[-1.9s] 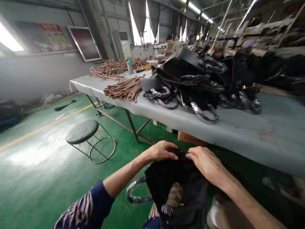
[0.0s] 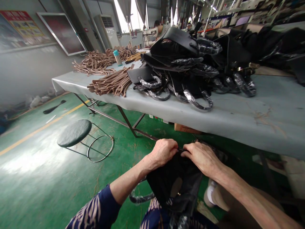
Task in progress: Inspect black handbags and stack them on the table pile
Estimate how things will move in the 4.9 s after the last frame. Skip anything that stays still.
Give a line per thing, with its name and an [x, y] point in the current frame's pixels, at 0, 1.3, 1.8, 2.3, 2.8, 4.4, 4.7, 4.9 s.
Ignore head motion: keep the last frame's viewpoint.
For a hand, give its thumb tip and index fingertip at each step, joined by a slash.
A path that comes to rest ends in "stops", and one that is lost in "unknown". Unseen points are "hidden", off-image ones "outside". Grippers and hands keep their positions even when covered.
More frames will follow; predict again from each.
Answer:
black handbag with plastic-wrapped handles: [175, 184] [174, 182] [174, 182] [175, 185] [175, 181] [184, 202] [183, 202] [183, 199]
left hand: [175, 150]/[177, 152] [178, 150]/[180, 150] [178, 151]/[180, 152] [179, 153]/[182, 153] [161, 172]/[161, 160] [160, 176]/[160, 170] [159, 174]/[160, 170] [157, 173]/[165, 169]
right hand: [183, 153]/[186, 156] [183, 151]/[187, 156] [185, 153]/[186, 153] [181, 155]/[180, 154] [180, 152]/[183, 158] unknown

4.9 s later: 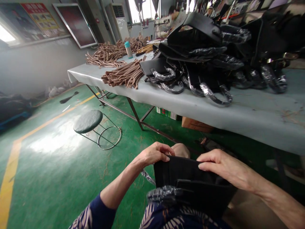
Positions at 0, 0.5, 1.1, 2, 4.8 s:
black handbag with plastic-wrapped handles: [193, 187] [194, 189] [194, 190] [197, 190] [211, 186]
left hand: [168, 162]/[175, 159] [172, 162]/[184, 161] [189, 160]/[186, 166] [169, 156]/[171, 160] [190, 163]/[196, 162]

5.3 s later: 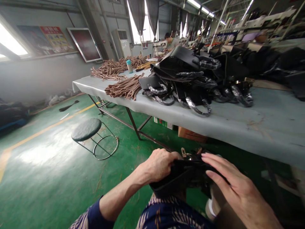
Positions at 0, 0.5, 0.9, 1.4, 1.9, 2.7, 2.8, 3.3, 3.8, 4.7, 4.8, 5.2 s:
black handbag with plastic-wrapped handles: [183, 176] [173, 186] [174, 185] [169, 190] [170, 188] [169, 187] [169, 187] [169, 188] [168, 185] stops
left hand: [170, 163]/[177, 163] [166, 167]/[170, 163] [164, 166]/[158, 164] [156, 163]/[155, 165] [157, 172]/[157, 178] [165, 167]/[159, 167] [164, 166]/[160, 168] [159, 162]/[155, 165] [152, 163]/[153, 164] [156, 162]/[156, 166] [157, 162]/[156, 165] [157, 160]/[157, 164]
right hand: [210, 173]/[204, 158] [192, 174]/[185, 167] [191, 172]/[189, 169] [182, 183]/[178, 177] [184, 167]/[181, 166] [179, 168]/[179, 165] [178, 169]/[178, 162] [177, 170]/[177, 162] [179, 164]/[177, 159] [175, 160]/[174, 164] [175, 160]/[174, 164] [176, 158]/[176, 164]

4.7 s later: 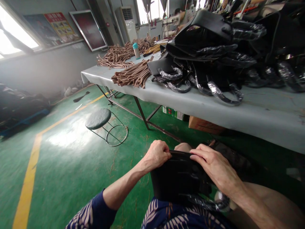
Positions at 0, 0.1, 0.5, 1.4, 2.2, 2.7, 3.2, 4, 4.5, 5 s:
black handbag with plastic-wrapped handles: [181, 180] [181, 180] [182, 179] [183, 180] [217, 174] [233, 167] [225, 169] [197, 183] stops
left hand: [169, 155]/[169, 159] [170, 155]/[169, 159] [170, 153]/[170, 158] [169, 153]/[171, 157] [186, 136]/[188, 135] unknown
right hand: [191, 154]/[189, 158] [192, 154]/[189, 158] [193, 153]/[192, 159] [192, 154]/[192, 159] [205, 141]/[211, 151] [244, 142]/[236, 145] [242, 152]/[233, 157] [198, 156]/[203, 165] [199, 156]/[207, 166] [199, 156]/[201, 163]

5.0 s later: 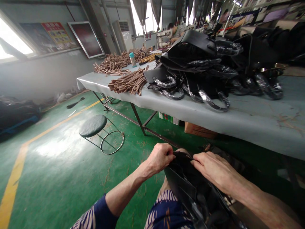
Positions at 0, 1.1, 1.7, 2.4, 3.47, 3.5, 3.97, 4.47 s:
black handbag with plastic-wrapped handles: [194, 189] [195, 190] [195, 190] [196, 191] [196, 163] [198, 164] [200, 162] [206, 173]
left hand: [173, 157]/[170, 159] [174, 157]/[171, 160] [173, 156]/[171, 159] [175, 155]/[174, 153] [193, 168]/[178, 143] [197, 174]/[178, 143] [175, 155]/[180, 153] [183, 171]/[187, 164]
right hand: [195, 161]/[197, 169] [185, 158]/[182, 157] [184, 154]/[184, 161] [184, 154]/[183, 160] [199, 134]/[201, 140] [199, 134]/[201, 140] [214, 142]/[216, 150] [222, 154]/[225, 163]

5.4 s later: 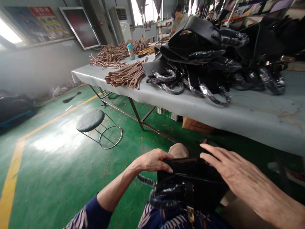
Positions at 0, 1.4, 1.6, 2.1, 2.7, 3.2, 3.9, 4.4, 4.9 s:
black handbag with plastic-wrapped handles: [192, 184] [188, 184] [189, 184] [190, 184] [190, 182] [188, 181] [187, 180] [188, 179] [186, 181]
left hand: [171, 173]/[174, 170] [174, 162]/[171, 162] [174, 160]/[170, 163] [174, 157]/[172, 163] [175, 156]/[172, 160] [171, 154]/[168, 159] [170, 155]/[168, 161] [170, 155]/[169, 157] [192, 162]/[193, 160]
right hand: [220, 167]/[200, 157] [189, 158]/[185, 161] [189, 158]/[185, 160] [190, 155]/[188, 162] [188, 154]/[196, 160] [193, 153]/[196, 156] [196, 154]/[198, 156] [195, 152]/[194, 157] [194, 155]/[192, 157]

